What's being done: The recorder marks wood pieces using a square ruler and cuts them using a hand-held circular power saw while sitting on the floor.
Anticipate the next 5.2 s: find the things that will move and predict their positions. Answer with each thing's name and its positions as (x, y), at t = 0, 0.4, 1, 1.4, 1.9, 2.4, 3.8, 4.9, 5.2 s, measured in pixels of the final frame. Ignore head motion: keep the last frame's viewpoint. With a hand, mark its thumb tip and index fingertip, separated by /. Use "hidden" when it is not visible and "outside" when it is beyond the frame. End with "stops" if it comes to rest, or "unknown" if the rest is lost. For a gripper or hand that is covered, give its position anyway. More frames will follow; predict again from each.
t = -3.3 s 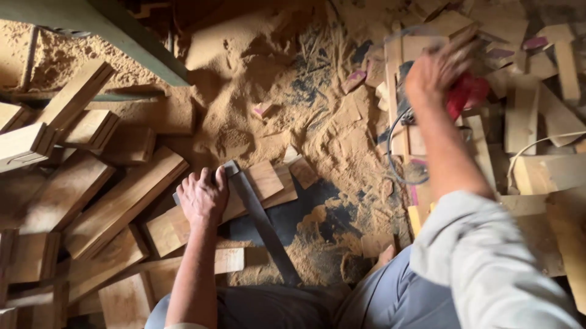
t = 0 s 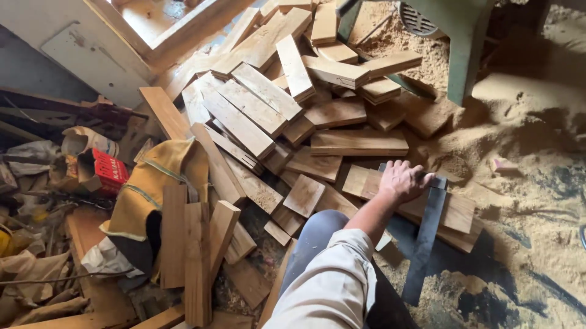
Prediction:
large thick wooden block: hidden hidden outside outside outside (520, 245) (573, 258) stops
metal try square ruler: (427, 233) (444, 243) (379, 196) (392, 205) (408, 223) (407, 222) (408, 226) stops
short wooden plank with tenon ends: (409, 198) (422, 211) (370, 171) (372, 176) (389, 189) (388, 189) (387, 191) stops
left hand: (432, 177)/(420, 171) (444, 191)/(433, 183) (392, 154)/(380, 146) (405, 165)/(392, 157) (420, 173)/(407, 165) (421, 173)/(409, 165) (421, 177)/(408, 170) (420, 180)/(403, 171) (422, 180)/(404, 172)

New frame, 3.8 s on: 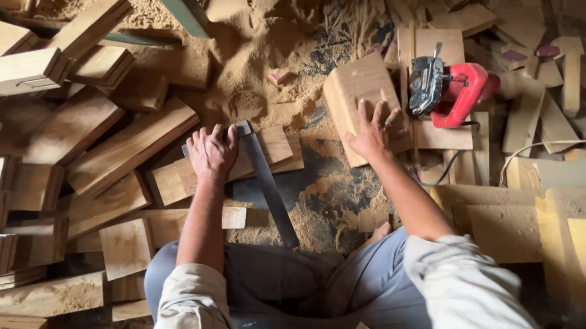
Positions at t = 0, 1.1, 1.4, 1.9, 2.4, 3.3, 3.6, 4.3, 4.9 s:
red circular saw with wooden base plate: (446, 91) (453, 86) (473, 73) (312, 166) (303, 179) (298, 178) (298, 177) (296, 175) (296, 172)
right hand: (344, 141)/(359, 102) (465, 71)/(476, 66) (509, 65)/(499, 74) (347, 149)/(343, 151) (326, 178)/(326, 174) (327, 175)/(326, 179) (327, 173)/(326, 175) (324, 173)/(324, 177) (321, 171)/(320, 174)

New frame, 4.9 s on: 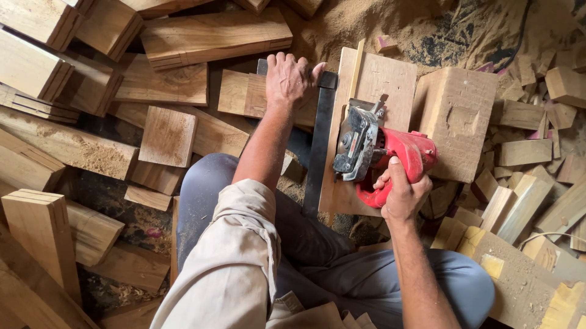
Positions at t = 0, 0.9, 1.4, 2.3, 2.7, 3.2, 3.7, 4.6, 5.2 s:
red circular saw with wooden base plate: (378, 149) (377, 130) (372, 119) (370, 92) (428, 88) (458, 120) (483, 124) stops
metal try square ruler: (321, 133) (319, 134) (318, 134) (317, 132) (315, 132) (311, 132) (311, 131) (340, 103) (387, 107)
short wooden plank with tenon ends: (284, 99) (279, 102) (275, 99) (272, 97) (273, 97) (272, 93) (274, 95) (283, 92) (294, 88)
small wooden offcut: hidden hidden hidden hidden (349, 109) (349, 109) (347, 111) outside outside
left hand: (324, 63)/(300, 71) (319, 64)/(295, 71) (314, 63)/(294, 69) (311, 61)/(292, 68) (311, 60)/(291, 65) (313, 60)/(293, 64) (313, 58)/(293, 61) (302, 101)/(294, 63) (288, 94)/(296, 68)
right hand: (395, 160)/(390, 162) (395, 139)/(392, 140) (393, 126)/(389, 125) (396, 92)/(393, 89) (474, 88)/(468, 92) (493, 126)/(489, 123) (353, 134)/(355, 95) (320, 153)/(325, 149) (351, 162)/(358, 157)

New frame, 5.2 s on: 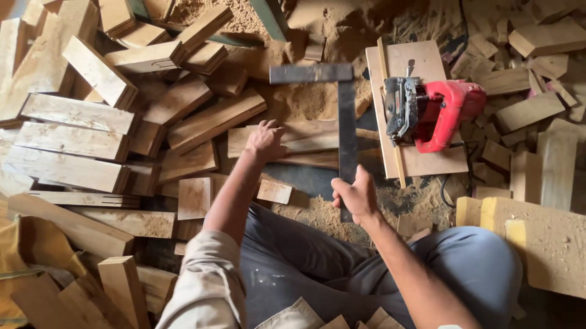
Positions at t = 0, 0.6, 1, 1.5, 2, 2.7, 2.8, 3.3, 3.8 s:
red circular saw with wooden base plate: (426, 110) (426, 110) (435, 112) (405, 134) (360, 169) (357, 170) (357, 169) (357, 167) (354, 164)
metal try square ruler: (347, 128) (321, 163) (317, 165) stops
short wooden plank with tenon ends: (286, 139) (297, 149) (290, 148) (288, 151) stops
left hand: (281, 145)/(283, 124) (308, 126)/(294, 113) (305, 128)/(288, 118) (306, 128)/(289, 120) (305, 129)/(287, 119) (306, 132)/(287, 114) (306, 132)/(287, 114) stops
right hand: (335, 181)/(341, 175) (322, 202)/(332, 197) (471, 115)/(492, 102) (416, 134)/(424, 122) (373, 179)/(374, 181) (372, 178)/(372, 182) stops

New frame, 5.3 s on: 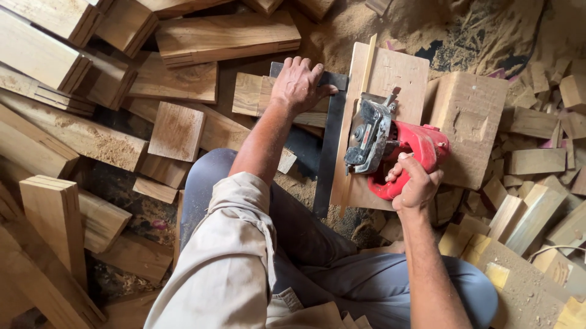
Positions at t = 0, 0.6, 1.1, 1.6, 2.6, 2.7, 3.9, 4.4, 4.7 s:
red circular saw with wooden base plate: (390, 140) (386, 123) (385, 107) (385, 78) (470, 129) (475, 126) (470, 119) stops
metal try square ruler: (331, 135) (319, 133) (313, 130) (311, 127) (337, 127) (338, 130) (341, 120) (406, 128) (369, 154)
short wooden plank with tenon ends: (298, 102) (290, 100) (287, 98) (285, 94) (295, 94) (294, 95) (289, 94) (265, 87) (334, 102)
left hand: (337, 90)/(317, 71) (334, 87)/(312, 70) (332, 84)/(310, 69) (330, 81)/(309, 66) (328, 80)/(312, 57) (327, 80)/(312, 56) (317, 81)/(303, 53) (262, 101)/(279, 53) (308, 135)/(316, 61)
right hand: (405, 156)/(404, 158) (404, 137)/(402, 139) (405, 119)/(402, 119) (407, 80)/(405, 79) (498, 136)/(495, 136) (503, 131)/(501, 127) (287, 161)/(309, 154) (340, 140)/(341, 143) (331, 144)/(337, 145)

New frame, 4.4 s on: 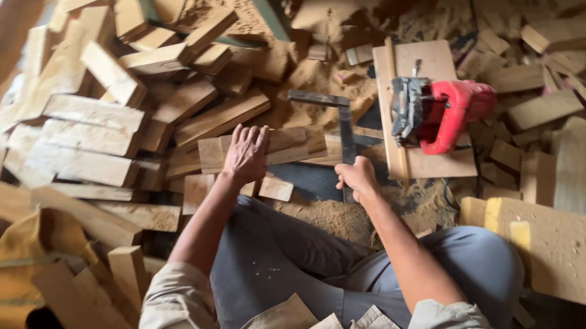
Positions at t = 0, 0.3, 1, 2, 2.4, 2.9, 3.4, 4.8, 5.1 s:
metal try square ruler: (346, 137) (343, 168) (314, 144) stops
short wooden plank with tenon ends: (261, 150) (294, 140) (362, 166) (357, 202) (367, 198) (366, 198) (363, 195) (304, 172) (316, 168)
left hand: (264, 160)/(261, 124) (288, 171)/(265, 119) (327, 204)/(322, 137) (326, 236)/(346, 175) (340, 234)/(349, 178) (378, 229)/(355, 181) (375, 224)/(356, 178) (256, 141)/(263, 141) (270, 139)/(275, 131)
right hand: (336, 169)/(339, 171) (336, 175)/(344, 174) (347, 171)/(350, 169) (370, 212)/(376, 172) (395, 190)/(382, 169) (390, 184)/(377, 159) (381, 183)/(371, 158) (353, 191)/(346, 195) (364, 186)/(353, 194)

